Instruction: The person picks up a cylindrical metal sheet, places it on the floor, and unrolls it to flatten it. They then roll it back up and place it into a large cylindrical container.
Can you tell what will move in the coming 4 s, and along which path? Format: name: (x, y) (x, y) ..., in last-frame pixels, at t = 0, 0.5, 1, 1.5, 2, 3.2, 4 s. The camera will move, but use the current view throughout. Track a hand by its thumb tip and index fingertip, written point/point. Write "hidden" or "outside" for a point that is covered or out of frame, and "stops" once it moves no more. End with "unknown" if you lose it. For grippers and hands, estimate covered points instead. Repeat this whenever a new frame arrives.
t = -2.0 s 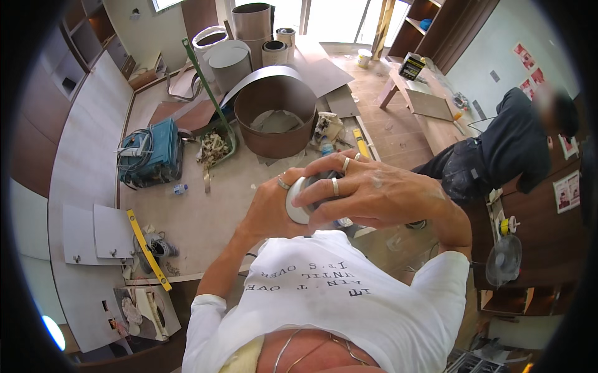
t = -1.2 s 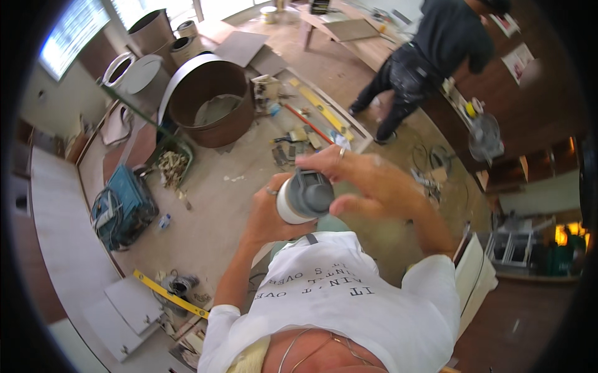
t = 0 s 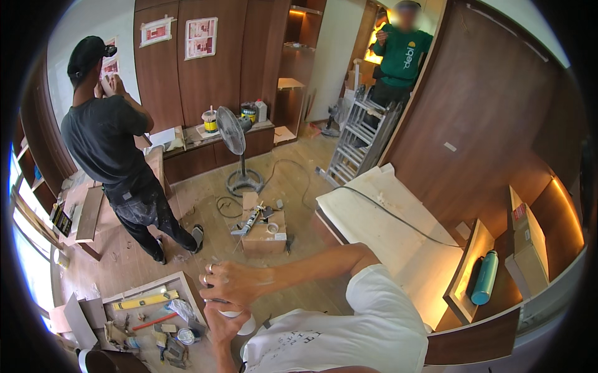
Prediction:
white bottle with grey lid: (234, 315) (210, 253) (182, 218) (188, 214) (212, 208) (393, 236) hidden
left hand: (246, 311)/(237, 301) (236, 273)/(227, 260) (216, 247)/(211, 230) (234, 245)/(232, 226) (245, 247)/(249, 219) (218, 319)/(216, 320) (188, 316)/(190, 321)
right hand: (213, 306)/(211, 295) (205, 256)/(210, 246) (189, 218)/(195, 213) (218, 208)/(225, 208) (234, 232)/(239, 213) (398, 227)/(406, 220) (162, 223)/(155, 219)

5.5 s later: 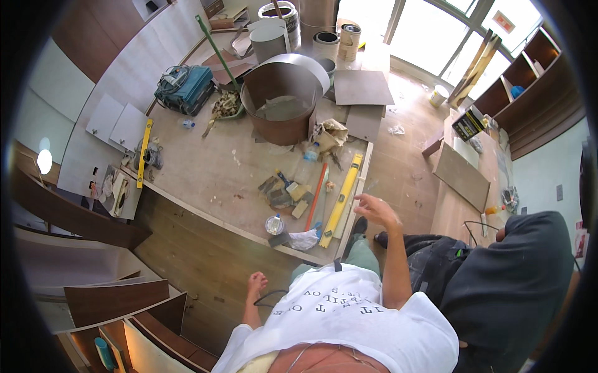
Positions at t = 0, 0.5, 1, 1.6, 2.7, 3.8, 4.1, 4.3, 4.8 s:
left hand: (260, 271)/(260, 271) (289, 273)/(284, 275) (310, 217)/(301, 219) (337, 183)/(329, 181) (388, 82)/(383, 83) (383, 38)/(379, 41) (382, 52)/(379, 56) (383, 51)/(382, 56) (407, 59)/(407, 63)
right hand: (355, 212)/(355, 200) (396, 149)/(396, 146) (393, 159)/(391, 157) (411, 144)/(409, 142) (434, 103)/(433, 105) (412, 23)/(410, 24) (398, 27)/(395, 29) (393, 22)/(391, 24) (370, 21)/(370, 25)

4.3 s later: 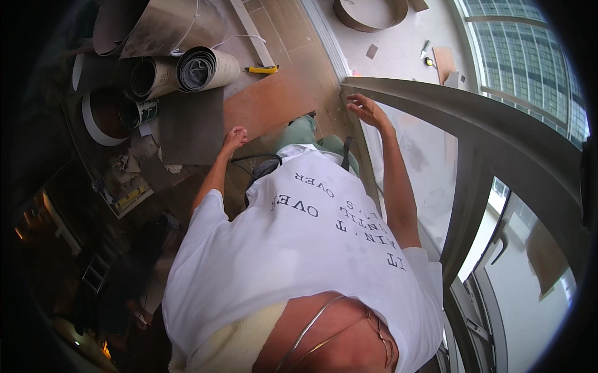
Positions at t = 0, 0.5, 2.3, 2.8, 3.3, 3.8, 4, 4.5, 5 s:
tall brown rolled sheet: (161, 26) (161, 26) (161, 26) (162, 29) (173, 32) (174, 26) (179, 27) (174, 29) (173, 34)
left hand: (246, 131)/(245, 130) (262, 174)/(262, 175) (118, 80)/(123, 91) (120, 72)/(127, 77) (128, 84)/(137, 98) (125, 74)/(136, 92) (130, 76)/(143, 94) (129, 78)/(137, 93) (129, 87)/(134, 98)
right hand: (348, 106)/(348, 99) (336, 49)/(336, 52) outside outside (167, 2)/(162, 2) (182, 4)/(173, 4) (174, 0)/(176, 2) outside outside

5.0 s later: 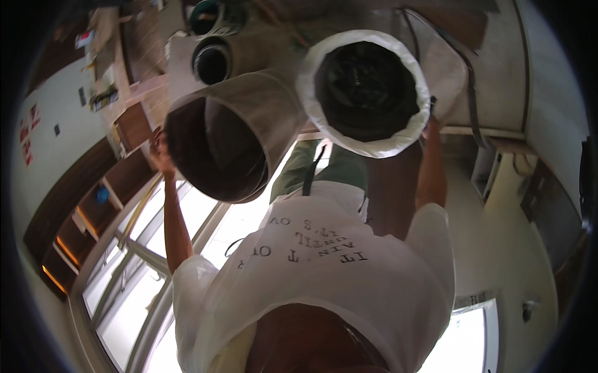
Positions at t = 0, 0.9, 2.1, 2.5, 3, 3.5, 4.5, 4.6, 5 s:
tall brown rolled sheet: (229, 138) (239, 139) (236, 135) (236, 134) (235, 130) (232, 136) (239, 135) stops
blue printed plastic packet: (433, 103) hidden hidden hidden (423, 88) stops
blue printed plastic packet: hidden hidden (354, 89) (444, 103) (451, 107) (442, 100) stops
right hand: (426, 112)/(425, 113) (356, 91)/(356, 85) (364, 106)/(362, 93) (450, 116)/(456, 104) (443, 112)/(446, 113) (462, 106)/(465, 106) (360, 88)/(369, 84) stops

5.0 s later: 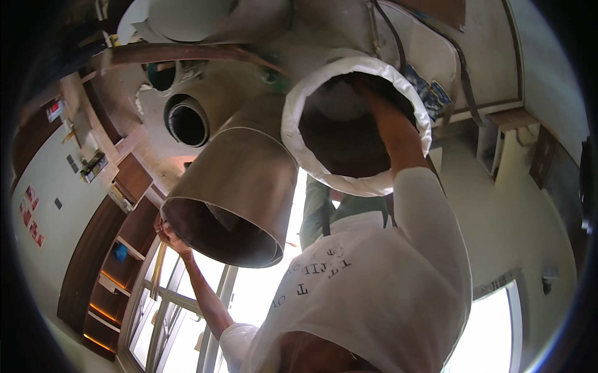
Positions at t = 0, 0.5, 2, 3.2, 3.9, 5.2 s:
tall brown rolled sheet: (232, 194) (229, 193) (231, 195) (230, 194) (229, 190) (225, 209)
blue printed plastic packet: hidden (344, 122) (443, 143) stops
left hand: (164, 222)/(161, 212) (164, 219)/(162, 206) (166, 225)/(163, 213) (165, 206)/(160, 194) (185, 187)/(197, 168) (187, 224)/(169, 210)
right hand: (348, 91)/(355, 83) (349, 131)/(359, 118) (323, 94)/(329, 92) (461, 111)/(461, 109) (276, 194)/(248, 174) (214, 184)/(201, 184)

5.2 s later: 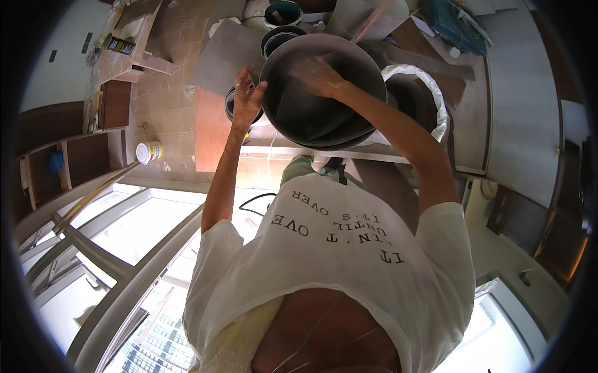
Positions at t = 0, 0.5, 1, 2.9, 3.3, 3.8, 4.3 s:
tall brown rolled sheet: (322, 91) (322, 91) (321, 91) (291, 96) (304, 94) (310, 94) (314, 99)
pale rectangular laminate sheet: (327, 117) (330, 113) (325, 107) (480, 122) (444, 123) (438, 127) (464, 128)
left hand: (265, 83)/(250, 66) (265, 86)/(250, 69) (264, 87)/(252, 69) (240, 84)/(238, 78) (247, 84)/(242, 80) (253, 82)/(249, 78) (254, 87)/(251, 84)
right hand: (308, 81)/(297, 74) (344, 119)/(323, 102) (330, 111)/(312, 101) (486, 163)/(482, 162) (444, 152)/(437, 153) (433, 158)/(427, 161) (467, 107)/(472, 104)

